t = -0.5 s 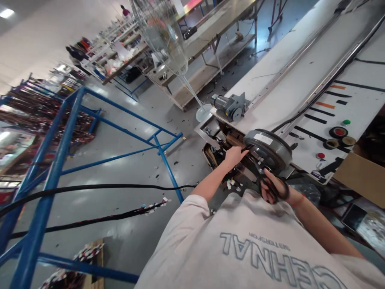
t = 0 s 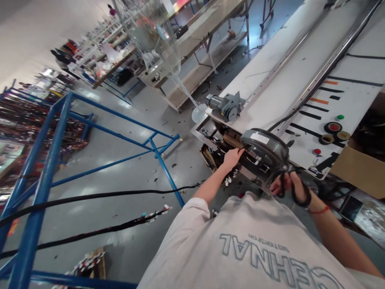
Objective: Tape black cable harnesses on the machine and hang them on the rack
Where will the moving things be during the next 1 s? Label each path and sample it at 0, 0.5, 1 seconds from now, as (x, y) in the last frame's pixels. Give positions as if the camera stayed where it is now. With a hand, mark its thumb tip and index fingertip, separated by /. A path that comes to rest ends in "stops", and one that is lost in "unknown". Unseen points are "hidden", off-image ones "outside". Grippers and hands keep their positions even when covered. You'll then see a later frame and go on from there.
black scissors: (294, 185) (273, 191) (298, 153)
black cable harness: (244, 150) (243, 148) (244, 163)
left hand: (245, 149)/(240, 155) (245, 148)/(239, 154) (243, 159)/(236, 170)
right hand: (288, 169)/(278, 184) (268, 169)/(264, 186) (264, 157)/(262, 168)

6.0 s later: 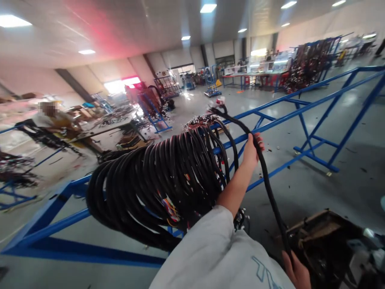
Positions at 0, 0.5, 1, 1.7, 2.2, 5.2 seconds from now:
black cable harness: (265, 175) (325, 217) outside hidden hidden outside
left hand: (249, 131)/(259, 134) (359, 258)/(335, 266) unknown

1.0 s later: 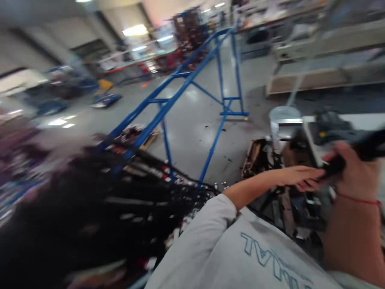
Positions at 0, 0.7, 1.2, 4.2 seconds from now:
black cable harness: (334, 166) (358, 211) (364, 233) (291, 197)
left hand: (336, 175)/(323, 186) (338, 209)/(333, 203) (353, 230)/(330, 224) (307, 190)/(306, 190)
right hand: (345, 150)/(348, 153) outside outside (307, 205)/(306, 200)

